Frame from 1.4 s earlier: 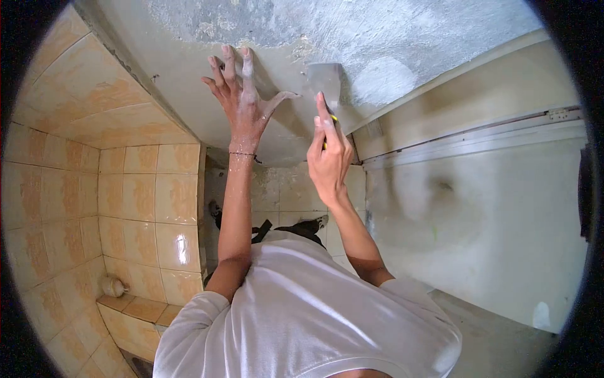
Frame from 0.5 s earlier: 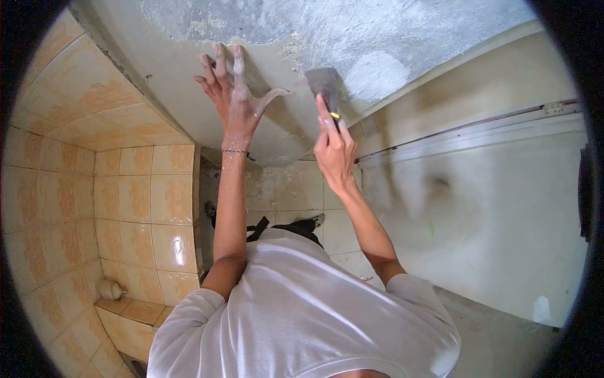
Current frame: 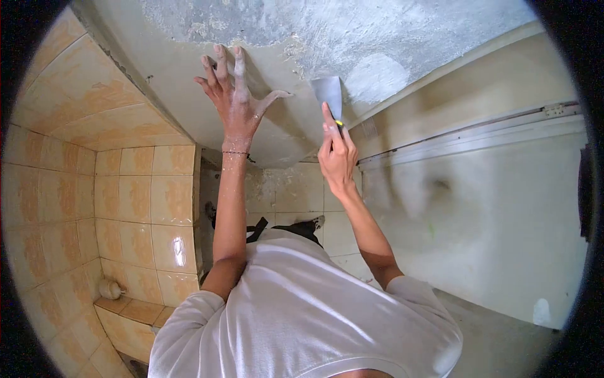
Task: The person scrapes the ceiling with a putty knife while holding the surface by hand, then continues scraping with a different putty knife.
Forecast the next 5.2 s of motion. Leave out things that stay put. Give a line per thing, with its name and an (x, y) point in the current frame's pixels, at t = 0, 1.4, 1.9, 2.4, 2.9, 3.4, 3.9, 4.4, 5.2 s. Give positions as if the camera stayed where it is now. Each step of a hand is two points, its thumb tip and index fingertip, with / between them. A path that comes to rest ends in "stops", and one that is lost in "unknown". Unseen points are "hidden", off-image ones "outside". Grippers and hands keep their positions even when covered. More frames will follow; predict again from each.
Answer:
metal putty knife with yellow-trimmed handle: (331, 106) (323, 99) (319, 100) (318, 99) (320, 99) (327, 101) (328, 101) (329, 103) (323, 100)
right hand: (325, 125)/(323, 102) (318, 121)/(315, 96) (316, 124)/(315, 97) (312, 120)/(310, 94) (315, 120)/(312, 94) (322, 121)/(319, 95) (321, 124)/(320, 97) (323, 126)/(322, 99) (319, 122)/(316, 96)

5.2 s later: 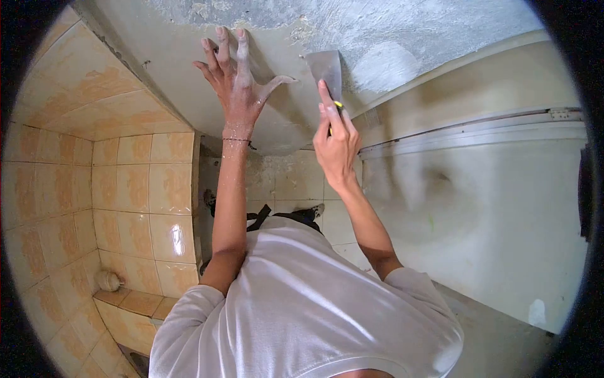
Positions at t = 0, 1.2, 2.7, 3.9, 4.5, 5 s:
metal putty knife with yellow-trimmed handle: (330, 87) (336, 84) (329, 81) (330, 82) (344, 87) (333, 90)
right hand: (324, 110)/(323, 82) (329, 85)/(332, 94) (322, 72)/(324, 82) (323, 75)/(326, 81) (335, 80)/(340, 84) (326, 86)/(333, 86)

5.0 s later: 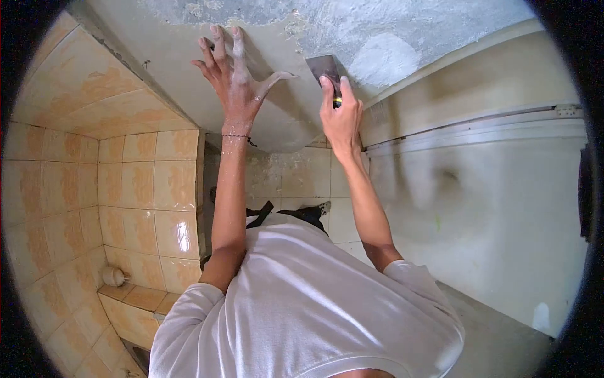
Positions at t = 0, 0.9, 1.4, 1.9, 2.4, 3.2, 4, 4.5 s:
metal putty knife with yellow-trimmed handle: (331, 85) (330, 91) (335, 90) (335, 81) (337, 81) (347, 74) (336, 71) (352, 62)
right hand: (324, 81)/(332, 81) (325, 84)/(329, 87) (327, 83)/(329, 87) (330, 78)/(331, 85) (330, 72)/(335, 78) (343, 71)/(352, 76) (336, 71)/(345, 75) (342, 56)/(350, 61)

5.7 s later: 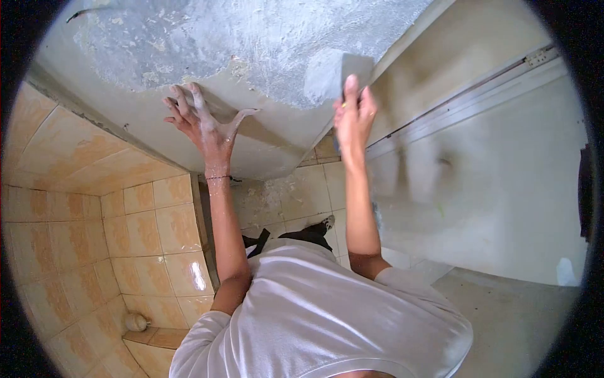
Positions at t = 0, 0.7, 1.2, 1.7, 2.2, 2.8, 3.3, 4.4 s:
metal putty knife with yellow-trimmed handle: (354, 87) (333, 116) (317, 99) (298, 92) (280, 114) (292, 117) (287, 118) (301, 123)
right hand: (351, 78)/(343, 103) (330, 111)/(328, 126) (313, 91)/(306, 112) (295, 84)/(289, 110) (275, 114)/(279, 130) (282, 114)/(293, 114) (279, 113)/(284, 121) (293, 119)/(297, 127)

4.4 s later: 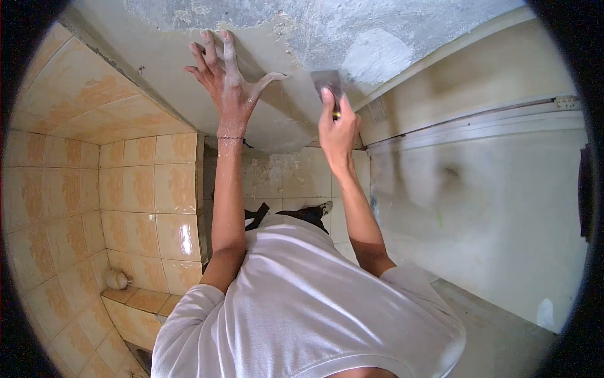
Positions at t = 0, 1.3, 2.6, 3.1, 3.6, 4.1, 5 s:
metal putty knife with yellow-trimmed handle: (331, 99) (325, 93) (311, 85) (324, 92) (323, 92) (328, 87) (322, 88)
right hand: (325, 92)/(326, 103) (320, 87)/(322, 94) (302, 78)/(307, 84) (318, 83)/(319, 88) (317, 84)/(321, 92) (316, 80)/(327, 80) (313, 80)/(322, 94)

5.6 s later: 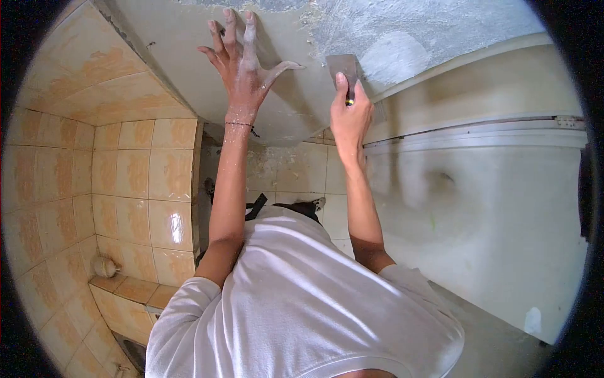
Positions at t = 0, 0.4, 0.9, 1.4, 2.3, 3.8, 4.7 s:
metal putty knife with yellow-trimmed handle: (346, 85) (338, 81) (329, 87) (325, 91) (328, 85) (327, 91) (315, 87)
right hand: (340, 75)/(341, 85) (332, 72)/(331, 79) (325, 76)/(321, 95) (320, 77)/(312, 93) (324, 77)/(318, 96) (325, 82)/(317, 97) (309, 75)/(309, 94)

